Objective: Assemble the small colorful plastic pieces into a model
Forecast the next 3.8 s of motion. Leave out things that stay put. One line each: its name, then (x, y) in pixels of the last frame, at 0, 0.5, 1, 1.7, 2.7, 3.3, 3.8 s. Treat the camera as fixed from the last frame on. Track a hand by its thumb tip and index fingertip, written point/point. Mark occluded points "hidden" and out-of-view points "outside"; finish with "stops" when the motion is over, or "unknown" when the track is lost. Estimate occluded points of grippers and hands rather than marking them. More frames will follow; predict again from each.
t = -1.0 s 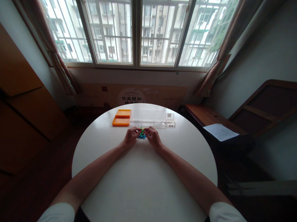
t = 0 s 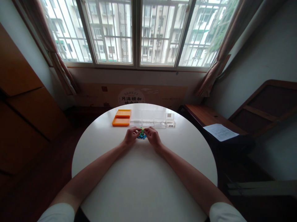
small dark green plastic piece: (142, 129) (142, 130) (142, 130) (142, 130) (148, 126) (150, 121) hidden
right hand: (144, 131)/(143, 130) (144, 132)/(143, 131) (144, 132)/(143, 131) (144, 131)/(143, 130) (149, 127)/(149, 127) (150, 121)/(151, 122) (151, 127)/(149, 126)

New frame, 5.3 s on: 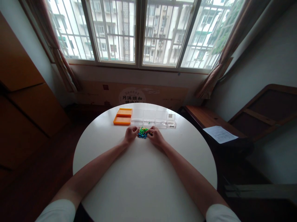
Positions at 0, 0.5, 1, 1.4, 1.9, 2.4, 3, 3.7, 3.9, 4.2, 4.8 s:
small blue-green plastic piece: (138, 129) (138, 129) (138, 129) (138, 129) (138, 130) (138, 130) (144, 132) stops
left hand: (140, 128)/(138, 133) (140, 128)/(138, 133) (140, 128)/(139, 133) (140, 128)/(139, 133) (140, 128)/(139, 133) (140, 128)/(140, 132) (145, 133)/(146, 133) stops

